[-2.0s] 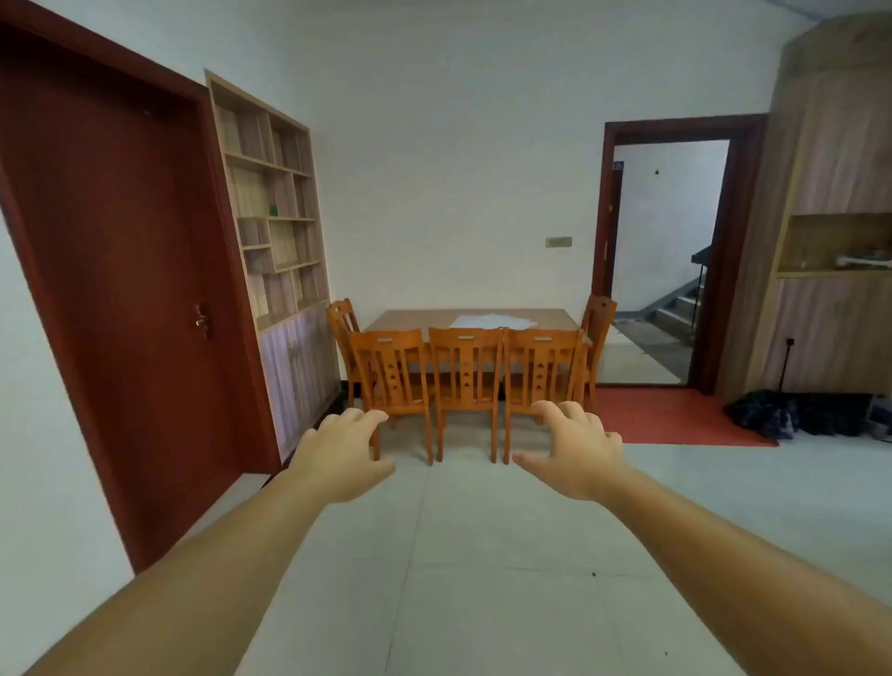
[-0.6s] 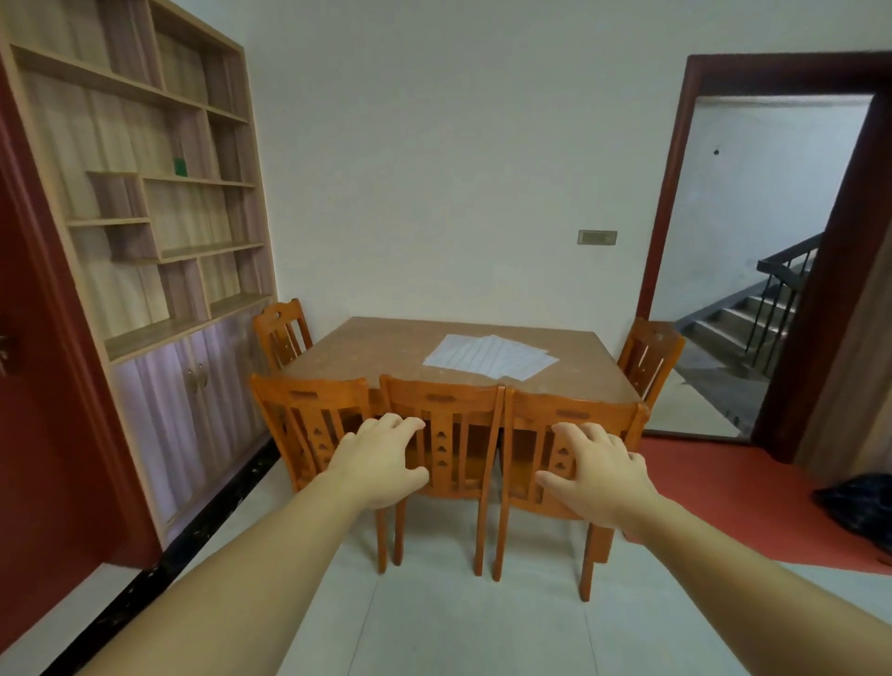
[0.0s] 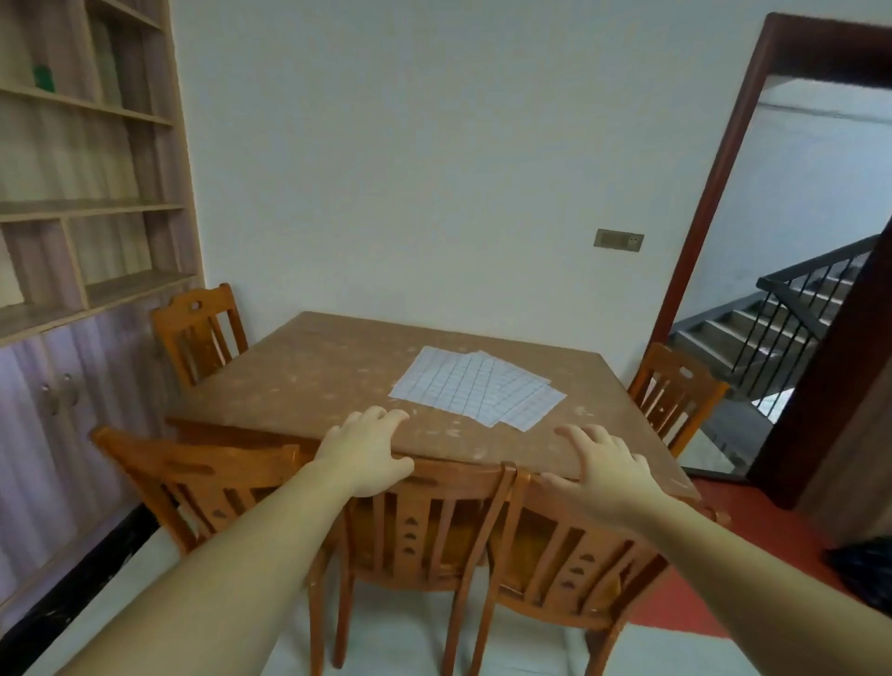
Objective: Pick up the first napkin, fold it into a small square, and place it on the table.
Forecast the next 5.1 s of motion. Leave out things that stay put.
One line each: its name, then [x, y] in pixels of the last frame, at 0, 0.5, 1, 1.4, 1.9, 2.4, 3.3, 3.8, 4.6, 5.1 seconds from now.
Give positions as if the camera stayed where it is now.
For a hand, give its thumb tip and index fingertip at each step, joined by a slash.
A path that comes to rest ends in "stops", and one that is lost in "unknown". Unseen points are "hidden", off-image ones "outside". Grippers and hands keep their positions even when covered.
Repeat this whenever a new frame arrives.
white grid-patterned napkin: [443, 381] [443, 381] [443, 381] [443, 381] [449, 379] [448, 385] [472, 360] [470, 349] [451, 344] [457, 334]
left hand: [412, 455]/[409, 408] [421, 370]/[417, 346] [434, 355]/[431, 343] [435, 386]/[434, 378] [438, 389]/[432, 376] [435, 396]/[428, 391] [449, 353]/[444, 352] [465, 323]/[462, 333] [450, 308]/[451, 311] [453, 300]/[447, 299]
right hand: [536, 466]/[552, 420] [491, 372]/[502, 356] [476, 360]/[490, 352] [450, 391]/[464, 382] [449, 389]/[464, 381] [450, 404]/[450, 404] [510, 364]/[520, 369] [491, 322]/[498, 328] [478, 302]/[482, 308] [499, 310]/[502, 309]

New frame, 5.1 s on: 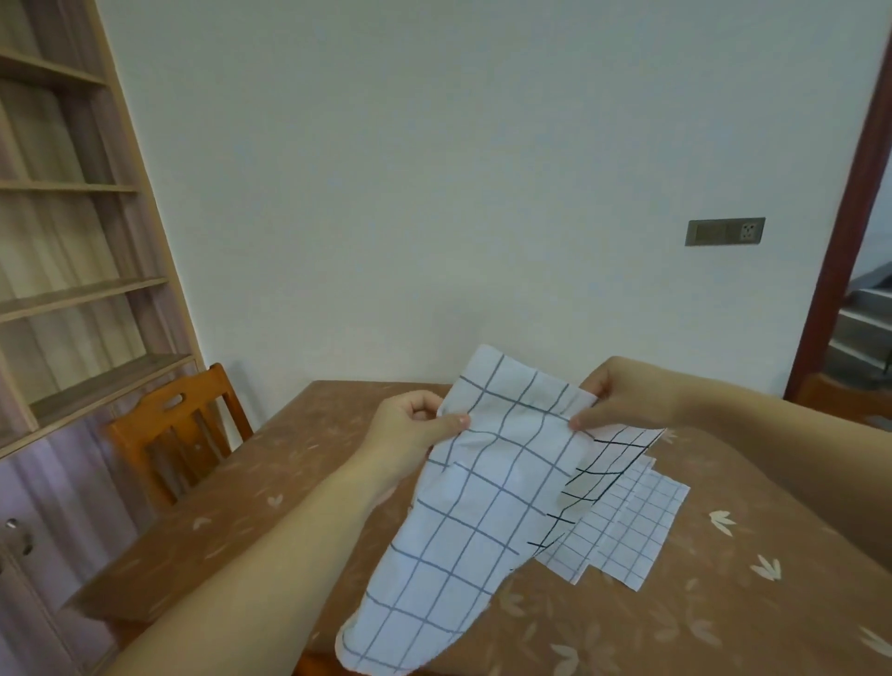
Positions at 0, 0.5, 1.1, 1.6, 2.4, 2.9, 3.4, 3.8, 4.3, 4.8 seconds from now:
white grid-patterned napkin: [485, 499] [552, 472] [607, 451] [622, 455] [548, 474] [546, 458] [546, 449] [552, 431] [560, 444] [556, 475]
left hand: [468, 422]/[455, 424] [510, 439]/[512, 454] [490, 446]/[469, 487] [495, 512]/[462, 493] [518, 402]/[517, 397] [507, 386]/[506, 384] [510, 384]/[505, 379] [503, 362]/[501, 362] [498, 366]/[496, 363] [530, 367]/[532, 378]
right hand: [568, 428]/[576, 429] [555, 352]/[590, 374] [636, 322]/[643, 339] [629, 319]/[642, 347] [612, 379]/[652, 385] [616, 368]/[672, 373] [626, 367]/[678, 375] [626, 334]/[622, 338] [634, 326]/[622, 346] [583, 315]/[592, 276]

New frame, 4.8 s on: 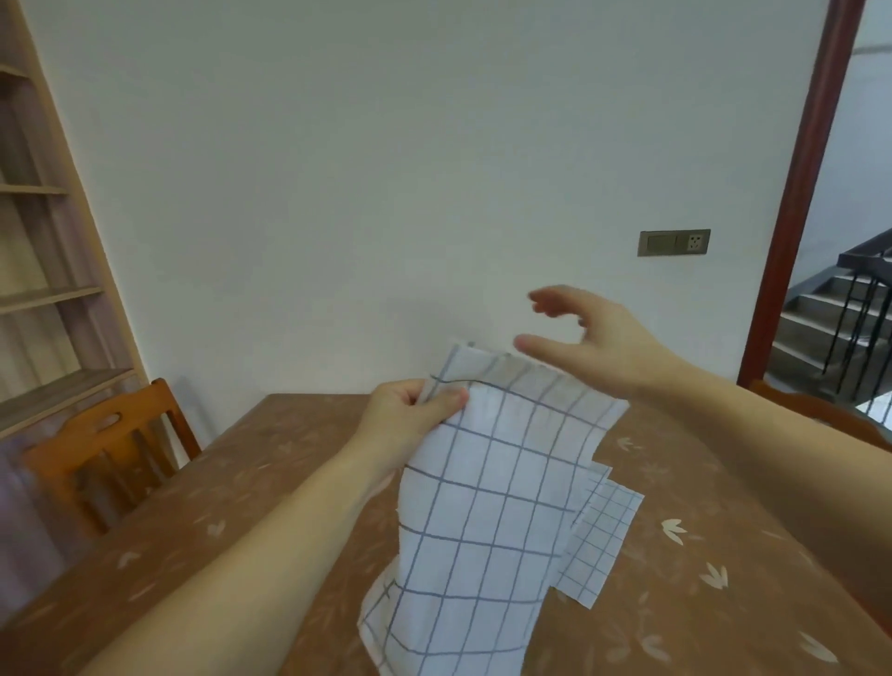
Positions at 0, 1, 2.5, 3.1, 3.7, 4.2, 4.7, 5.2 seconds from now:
white grid-patterned napkin: [488, 509] [564, 465] [571, 443] [524, 497] [520, 481] [512, 477] [517, 473] [562, 468]
left hand: [463, 391]/[465, 403] [480, 493]/[480, 457] [472, 497]/[471, 489] [480, 479]/[484, 466] [459, 405]/[460, 406] [427, 408]/[436, 414] [430, 408]/[443, 418] [469, 425]/[474, 434]
right hand: [514, 337]/[527, 294] [572, 295]/[619, 324] [581, 291]/[587, 314] [572, 371]/[609, 374] [583, 369]/[582, 370] [603, 351]/[585, 372] [614, 352]/[595, 371] [622, 332]/[612, 371]

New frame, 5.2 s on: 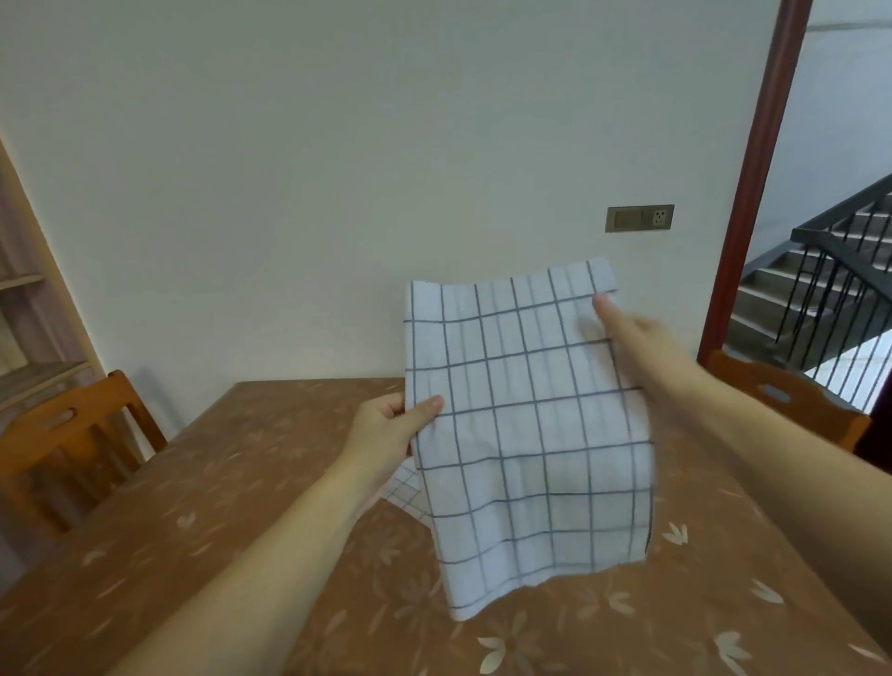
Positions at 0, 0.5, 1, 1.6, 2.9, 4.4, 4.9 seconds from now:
white grid-patterned napkin: [530, 439] [538, 503] [534, 470] [493, 503] [497, 488] [477, 474] [489, 482]
left hand: [437, 401]/[443, 411] [446, 441]/[450, 450] [446, 424]/[446, 427] [486, 398]/[485, 398] [454, 409]/[459, 402] [434, 368]/[457, 372] [419, 376]/[438, 384]
right hand: [586, 303]/[576, 342] [584, 423]/[572, 422] [603, 409]/[592, 390] [556, 452]/[551, 437] [567, 410]/[562, 412] [578, 404]/[574, 418] [581, 383]/[576, 376]

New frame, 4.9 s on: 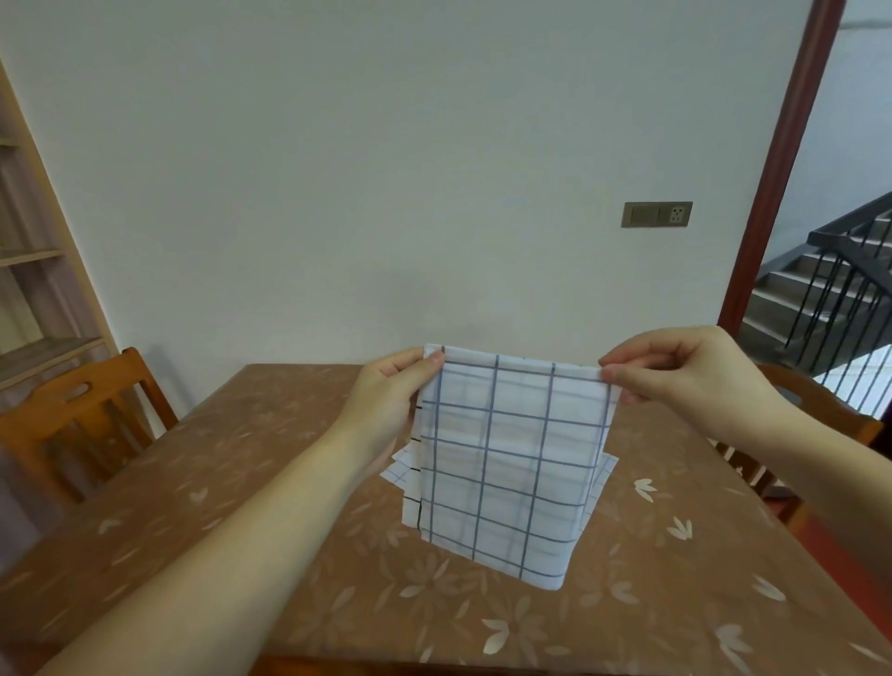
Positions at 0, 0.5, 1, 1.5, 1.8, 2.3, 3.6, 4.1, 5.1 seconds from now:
white grid-patterned napkin: [509, 463] [513, 493] [531, 460] [536, 438] [547, 458] [563, 446] [538, 448] [568, 503] [545, 469]
left hand: [442, 357]/[461, 366] [463, 404]/[468, 403] [544, 346]/[550, 353] [557, 313]/[561, 320] [508, 288]/[516, 316] [516, 409]/[527, 396] [481, 437]/[492, 436] [512, 473]/[532, 436] [504, 374]/[499, 407]
right hand: [604, 370]/[599, 363] [590, 394]/[585, 402] [573, 414]/[567, 426] [564, 399]/[556, 424] [582, 379]/[577, 425] [594, 420]/[588, 433] [630, 405]/[591, 427] [589, 448]/[565, 409] [573, 448]/[582, 494]

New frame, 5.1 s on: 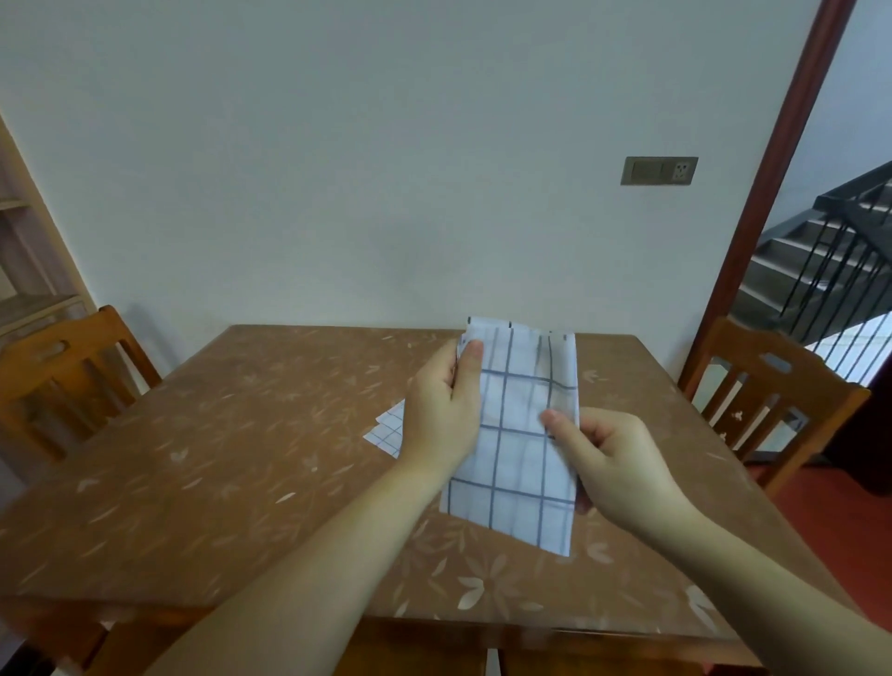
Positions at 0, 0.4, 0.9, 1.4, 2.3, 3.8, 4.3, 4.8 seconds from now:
white grid-patterned napkin: [516, 435] [534, 402] [543, 395] [532, 416] [533, 398] [574, 501] [545, 432] [477, 478]
left hand: [474, 334]/[472, 370] [523, 406]/[515, 422] [511, 407]/[521, 415] [508, 450]/[522, 423] [482, 401]/[511, 385] [544, 424]/[511, 465] [490, 389]/[493, 425] [439, 478]/[449, 477]
right hand: [546, 413]/[555, 461] [558, 410]/[569, 458] [544, 482]/[585, 539] [580, 386]/[553, 437] [570, 408]/[545, 407] [553, 410]/[561, 451] [561, 467]/[541, 483] [528, 480]/[520, 496]

